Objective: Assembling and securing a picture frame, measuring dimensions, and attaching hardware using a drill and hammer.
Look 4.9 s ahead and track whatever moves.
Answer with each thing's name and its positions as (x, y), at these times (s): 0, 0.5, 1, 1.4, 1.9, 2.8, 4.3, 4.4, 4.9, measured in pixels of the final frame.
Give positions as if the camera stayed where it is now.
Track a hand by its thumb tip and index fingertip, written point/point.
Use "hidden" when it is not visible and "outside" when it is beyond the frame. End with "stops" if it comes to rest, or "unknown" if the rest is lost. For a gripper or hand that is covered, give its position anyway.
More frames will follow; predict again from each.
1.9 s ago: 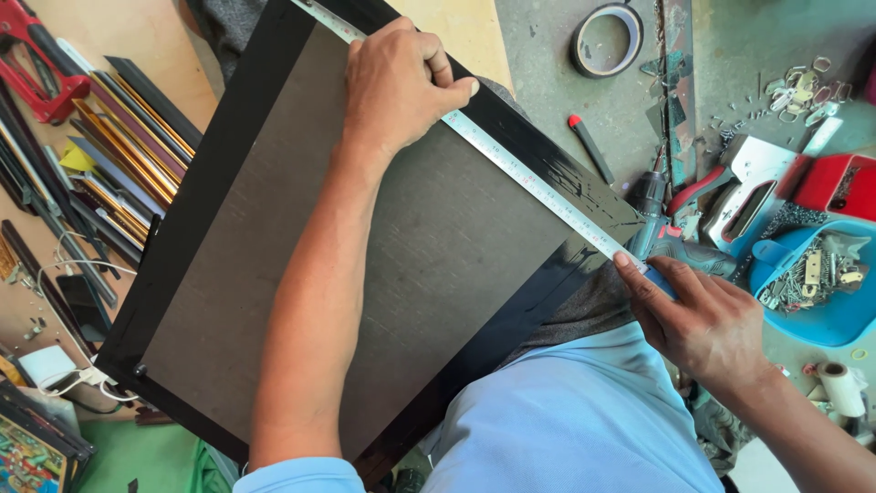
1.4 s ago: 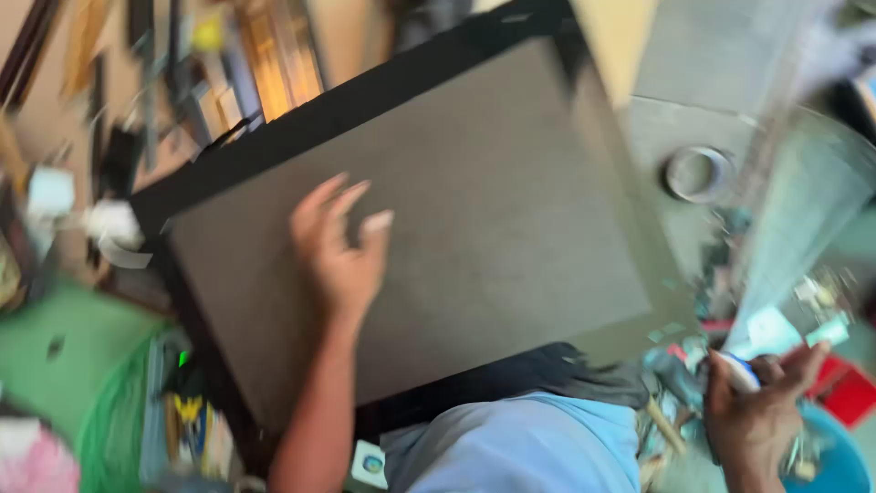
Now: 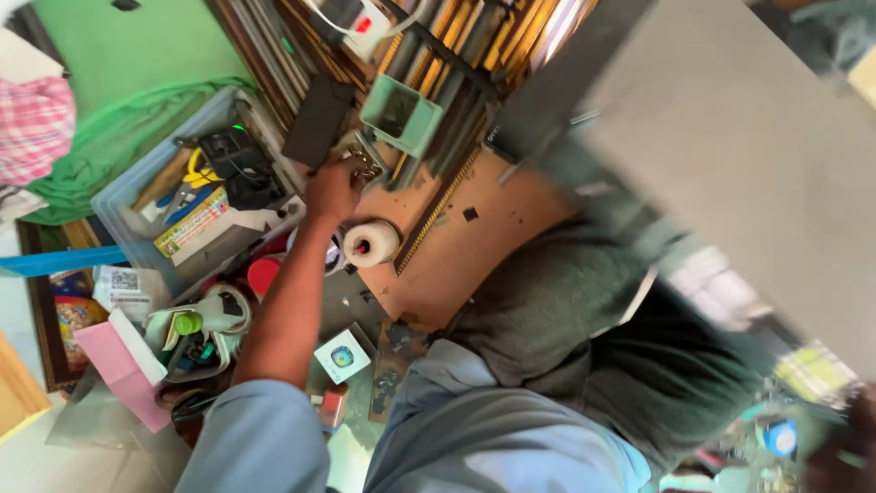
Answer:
black picture frame with brown backing: (725, 171) (734, 234) (777, 255) (760, 247) (831, 283) (831, 283) (740, 275) (741, 275) (765, 286)
metal ring hanger: hidden hidden hidden (856, 392) (875, 438) (873, 477) outside outside outside
left hand: (355, 173)/(356, 159) (348, 138)/(337, 104) unknown
right hand: (739, 383)/(746, 354) (709, 386)/(715, 380) (831, 437)/(866, 430) (794, 435)/(859, 440) (842, 444)/outside (868, 479)/(865, 439) outside outside outside

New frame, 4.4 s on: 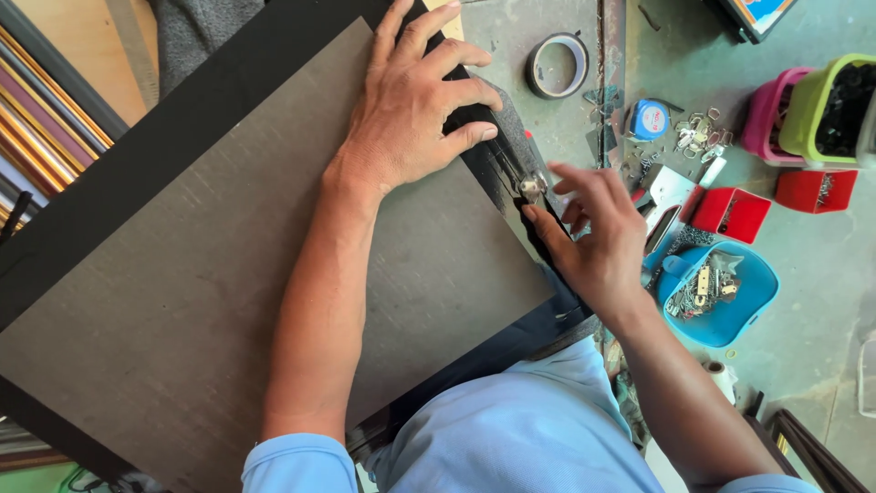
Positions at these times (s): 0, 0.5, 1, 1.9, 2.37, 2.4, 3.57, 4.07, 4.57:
black picture frame with brown backing: (274, 281) (285, 275) (309, 281) (262, 305) (262, 301) (263, 301) (152, 317) (378, 274) (195, 283)
metal ring hanger: (530, 189) (556, 152) (557, 153) (512, 179) (501, 168) (499, 165) (548, 173) outside (667, 219)
left hand: (493, 130)/(490, 110) (484, 129)/(490, 112) (492, 131)/(497, 109) (485, 146)/(492, 127) stops
right hand: (530, 209)/(548, 169) (612, 155)/(612, 150) (536, 161)/(557, 153) (511, 176)/(539, 160) (507, 173)/(516, 162) (507, 170)/(515, 159) (539, 146)/(546, 150) (853, 106)/(853, 117) (637, 160)/(646, 158)

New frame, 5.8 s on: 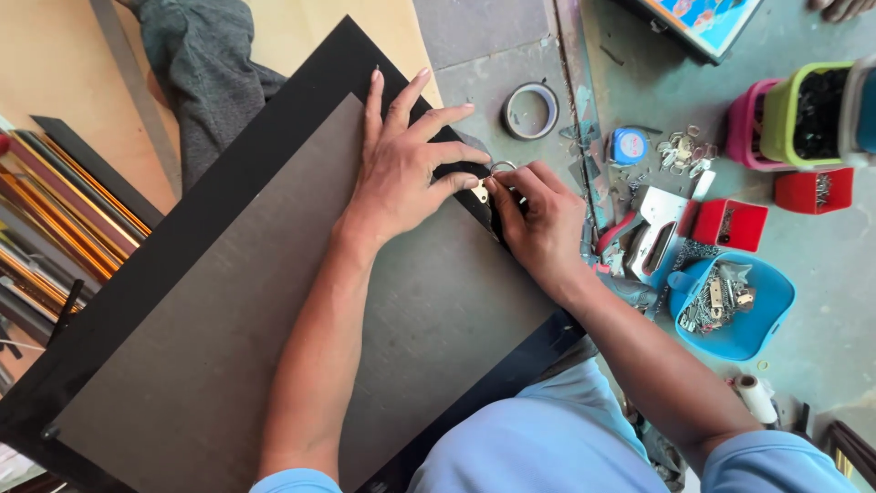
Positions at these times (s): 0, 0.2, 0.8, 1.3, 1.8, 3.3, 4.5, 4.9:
black picture frame with brown backing: (301, 342) (298, 329) (298, 301) (306, 291) (301, 302) (297, 281) (306, 296) (319, 295)
metal ring hanger: (489, 185) (489, 181) (492, 166) (486, 157) (487, 165) (485, 145) (488, 151) (492, 147)
wooden-handled hammer: hidden hidden (623, 299) (623, 299) (623, 299) hidden (641, 280) (599, 155)
left hand: (475, 183)/(483, 159) (476, 183)/(481, 156) (477, 178)/(485, 148) (470, 165)/(490, 153) (473, 170)/(492, 161) (479, 171)/(479, 156) (484, 169)/(485, 158) (485, 163)/(486, 157)
right hand: (490, 182)/(498, 177) (489, 181)/(495, 175) (582, 93)/(577, 93) (604, 53)/(613, 49) (585, 137)/(587, 116) (483, 172)/(481, 140) (676, 330)/(668, 313) (616, 215)/(618, 199)

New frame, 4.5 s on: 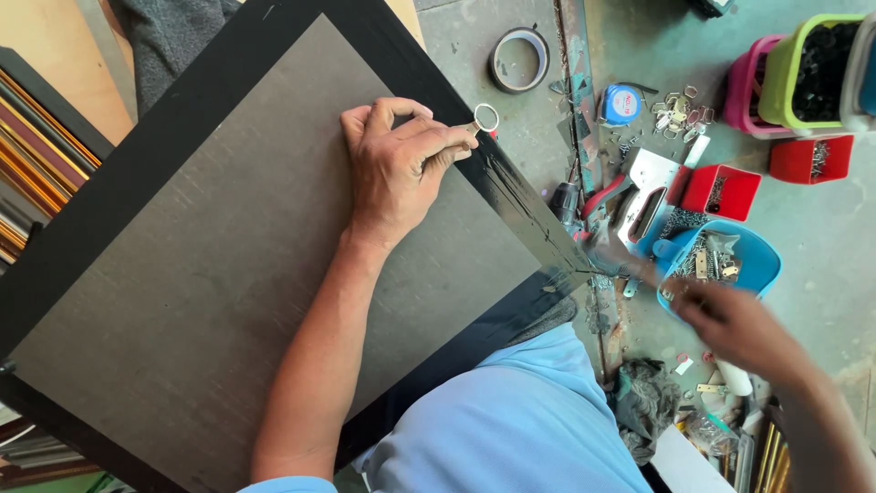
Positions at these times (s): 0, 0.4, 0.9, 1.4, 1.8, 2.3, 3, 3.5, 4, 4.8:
black picture frame with brown backing: (274, 281) (286, 280) (291, 283) (281, 280) (281, 279) (240, 280) (253, 277) (277, 292) (271, 288) (317, 259)
metal ring hanger: (478, 125) (482, 121) (483, 116) (483, 116) (486, 116) (478, 121) (475, 122) (488, 145) (495, 141) (498, 134)
wooden-handled hammer: (637, 267) (599, 136) (490, 47) (479, 48) (482, 53) (602, 177) (644, 108) (558, 188) stops
left hand: (472, 145)/(473, 133) (473, 140)/(474, 132) (479, 145)/(473, 131) (479, 143)/(472, 132) (473, 141)/(474, 131) (467, 140)/(471, 131) (462, 151)/(468, 141) (464, 127)/(473, 109) (474, 153)/(495, 137) (473, 144)/(499, 128)
right hand: (668, 319)/(662, 300) (613, 201)/(617, 183) (494, 117)/(504, 111) (479, 121)/(494, 119) (483, 122)/(499, 120) (632, 208)/(634, 173) (629, 181)/(634, 147) (595, 184)/(595, 167) (484, 175)/(485, 157) (743, 169)/(745, 165)

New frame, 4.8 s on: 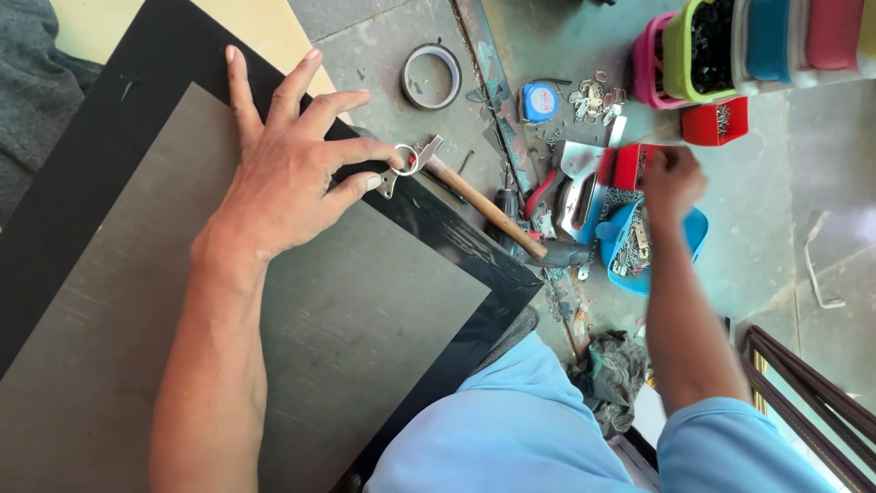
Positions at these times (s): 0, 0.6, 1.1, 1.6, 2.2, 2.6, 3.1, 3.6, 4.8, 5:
black picture frame with brown backing: (219, 336) (225, 336) (206, 358) (204, 369) (192, 349) (170, 350) (178, 343) (173, 338) (177, 355) (163, 359)
metal ring hanger: (396, 170) (396, 168) (403, 168) (399, 170) (396, 170) (390, 172) (395, 171) (393, 168) (382, 167) (378, 169)
wooden-handled hammer: (472, 197) (472, 197) (472, 197) (472, 197) hidden hidden hidden hidden (490, 144) (550, 152)
blue plastic tub of hardware: (649, 246) (640, 247) (688, 300) (623, 323) stops
small red divided box: (639, 166) (660, 169) (641, 194) stops
small dark screw: hidden hidden hidden hidden (520, 170) (404, 210) (378, 196) (367, 193) stops
left hand: (373, 183)/(395, 164) (372, 181)/(389, 162) (381, 179)/(396, 160) (384, 181)/(402, 165) (386, 177)/(400, 162) (378, 179)/(394, 164) (378, 176)/(396, 163) (382, 176)/(393, 164) (370, 176)/(380, 163) (364, 179)/(377, 166)
right hand: (651, 153)/(653, 148) (658, 176)/(656, 170) (638, 231)/(639, 216) (629, 217)/(635, 221) (544, 167)/(544, 152) (428, 203)/(426, 193) (399, 202)/(403, 194) (388, 202)/(386, 189) (494, 179)/(489, 154) (540, 195)/(540, 156)

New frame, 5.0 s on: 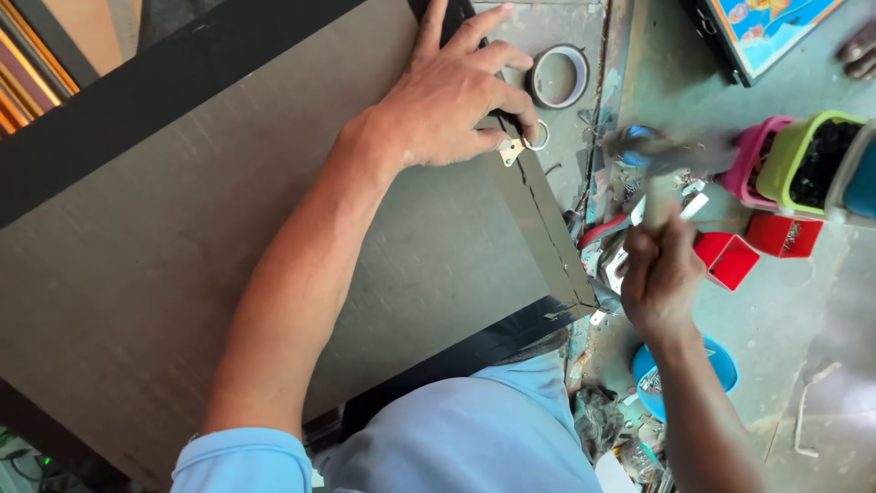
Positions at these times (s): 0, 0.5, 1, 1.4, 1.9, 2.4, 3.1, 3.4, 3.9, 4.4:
black picture frame with brown backing: (260, 240) (256, 240) (300, 225) (286, 221) (271, 231) (284, 226) (292, 231) (297, 228) (309, 227) (341, 240)
metal ring hanger: (521, 144) (521, 144) (535, 148) (539, 149) (539, 160) (550, 162) (551, 168) (553, 167) (554, 165) (558, 156)
wooden-handled hammer: (664, 192) (696, 217) hidden hidden hidden hidden hidden hidden hidden hidden
cordless drill: hidden hidden (583, 232) (650, 237) (801, 246) (714, 213) (675, 221) (676, 223) (696, 240) (603, 266)
left hand: (503, 148)/(523, 140) (499, 152)/(524, 146) (521, 150)/(542, 147) (525, 151)/(545, 145) (524, 159)/(542, 152) (533, 162)/(544, 169) (536, 167)/(553, 163) (537, 165)/(553, 163) (535, 167)/(557, 162) (538, 166)/(570, 153)
right hand: (646, 226)/(662, 190) (645, 259)/(655, 236) (565, 296)/(576, 265) (572, 287)/(588, 254) (732, 265)/(742, 249) (683, 276)/(686, 221) (697, 277)/(696, 211) (693, 280)/(691, 203) (698, 276)/(702, 226) (627, 303)/(633, 266)

